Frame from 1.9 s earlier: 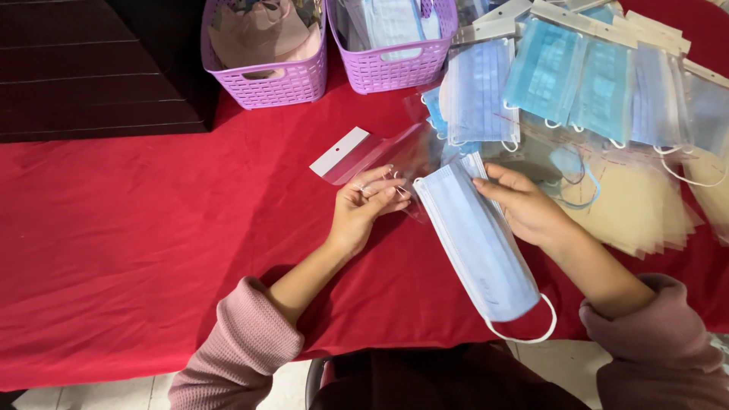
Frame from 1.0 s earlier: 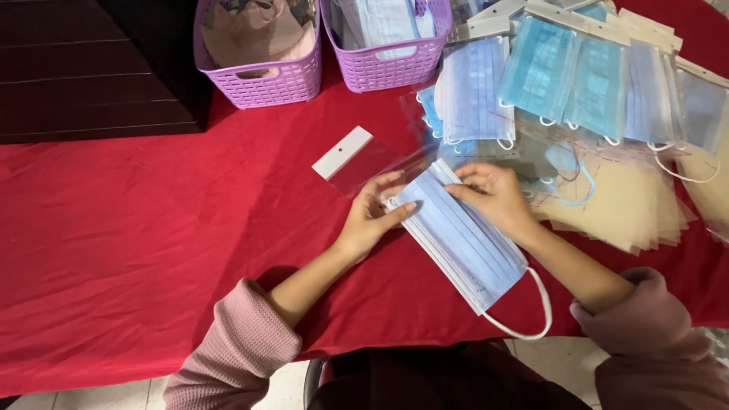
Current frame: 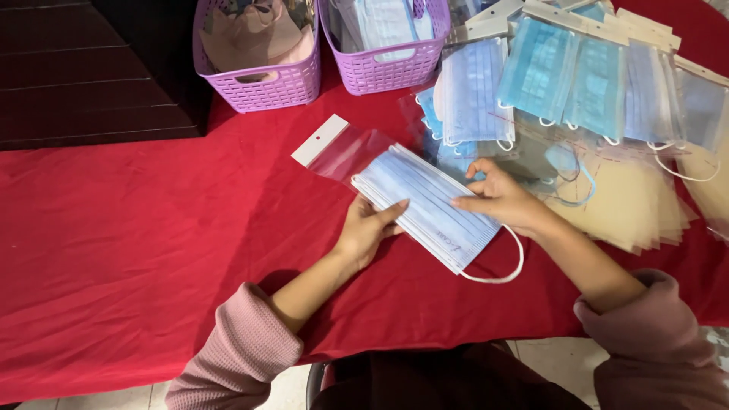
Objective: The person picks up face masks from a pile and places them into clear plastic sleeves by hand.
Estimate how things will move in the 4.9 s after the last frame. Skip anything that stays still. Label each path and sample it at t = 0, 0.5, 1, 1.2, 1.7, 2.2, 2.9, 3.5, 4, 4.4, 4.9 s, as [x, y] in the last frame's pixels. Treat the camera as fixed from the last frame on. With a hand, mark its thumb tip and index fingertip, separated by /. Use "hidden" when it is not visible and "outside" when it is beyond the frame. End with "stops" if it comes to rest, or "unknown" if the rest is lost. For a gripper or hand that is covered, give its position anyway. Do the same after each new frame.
pale lavender-blue face mask: [425, 207] [404, 199] [397, 189] [399, 186] [397, 177] [402, 179] [408, 184] [400, 182] [411, 185] [407, 184] [424, 173]
clear plastic sleeve with white header: [370, 177] [372, 178] [386, 182] [393, 180] [395, 175] [400, 177] [406, 181] [398, 180] [408, 183] [406, 180] [423, 170]
left hand: [411, 202]/[396, 186] [408, 202]/[397, 189] [423, 217]/[416, 205] [430, 230]/[425, 215] [417, 213]/[412, 204] [420, 216]/[416, 211] [424, 222]/[422, 215] [424, 221]/[423, 215] [432, 225]/[428, 220] [432, 224]/[413, 214] [445, 251]/[427, 202]
right hand: [453, 204]/[466, 175] [460, 256]/[452, 192] [440, 218]/[440, 218] [431, 217]/[439, 221] [482, 251]/[470, 216] [487, 201]/[459, 205] [461, 226]/[454, 229] [451, 230]/[448, 227] [461, 212]/[463, 213] [453, 206]/[450, 198] [451, 193]/[452, 199]

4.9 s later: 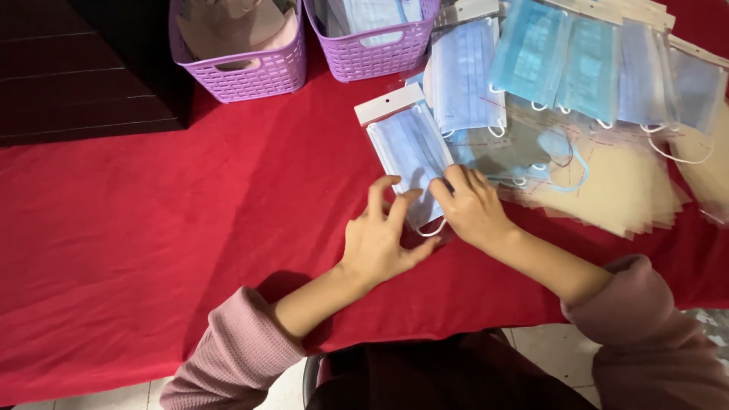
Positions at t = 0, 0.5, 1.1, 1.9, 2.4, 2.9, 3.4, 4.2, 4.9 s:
pale lavender-blue face mask: [412, 163] [389, 153] [500, 112] [489, 53] stops
clear plastic sleeve with white header: [411, 159] [388, 150] [497, 109] [488, 50] stops
clear plastic sleeve with white header: hidden hidden hidden hidden hidden outside [388, 141] [338, 157] [333, 164]
left hand: [434, 242]/[415, 193] [388, 203]/[385, 209] [401, 201]/[387, 187] [388, 205]/[370, 166] [394, 206]/[374, 171] [394, 208]/[381, 176] [416, 227]/[395, 180] [353, 173]/[349, 163] [352, 178]/[350, 169]
right hand: [440, 183]/[442, 189] [436, 192]/[425, 183] [582, 146]/[571, 135] [714, 171]/[728, 170] unknown

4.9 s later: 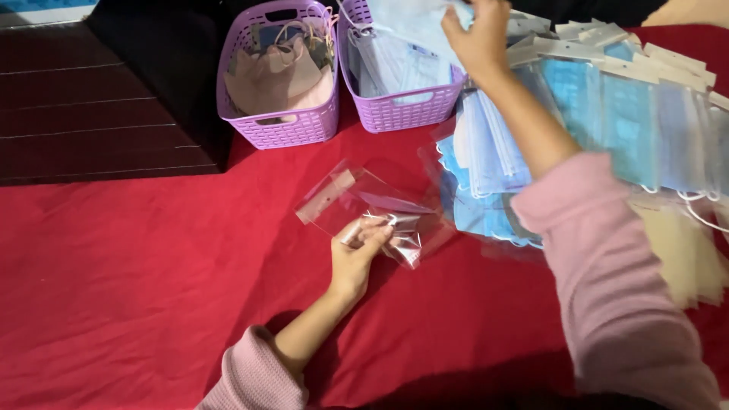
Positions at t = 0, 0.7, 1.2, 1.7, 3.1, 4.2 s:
clear plastic sleeve with white header: [370, 216] [376, 216] [379, 217] [373, 216] [383, 218] [382, 235]
bright sky-blue face mask: [416, 20] [513, 176] [512, 179] [498, 200] [481, 306] [484, 294]
left hand: [388, 232]/[386, 222] [394, 232]/[392, 220] [394, 232]/[390, 220] [388, 225]/[382, 213] [416, 246]/[410, 226] [442, 271]/[435, 241]
right hand: [448, 7]/[459, 7] [506, 169]/[506, 157] [512, 155]/[516, 125] [517, 174]/[521, 165] [452, 261]/[459, 266] [462, 262]/[471, 240]

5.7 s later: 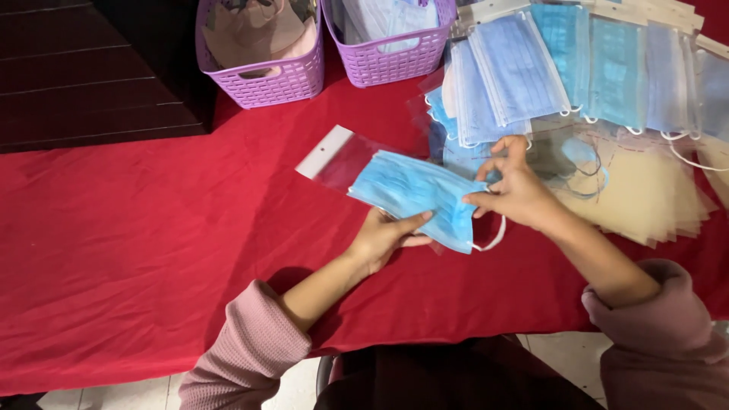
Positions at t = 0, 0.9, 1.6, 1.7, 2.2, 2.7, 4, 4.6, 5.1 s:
clear plastic sleeve with white header: [382, 182] [381, 180] [405, 189] [414, 190] [406, 178] [404, 176] [408, 183] [402, 176] [402, 178]
bright sky-blue face mask: [418, 199] [409, 193] [416, 198] [421, 200] [411, 182] [406, 177] [411, 184] [404, 179] [406, 178]
left hand: [435, 215]/[427, 201] [425, 203]/[424, 202] [440, 221]/[443, 221] [433, 208]/[443, 221] [428, 204]/[435, 211] [416, 202]/[425, 206] [434, 215]/[438, 220] [421, 203]/[426, 212] [423, 204]/[428, 212]
right hand: [471, 198]/[495, 151] [459, 215]/[451, 209] [462, 205]/[448, 210] [457, 204]/[453, 215] [449, 221]/[448, 221] [466, 261]/[461, 234] [451, 205]/[452, 204] [455, 218]/[447, 222] [461, 199]/[457, 197]

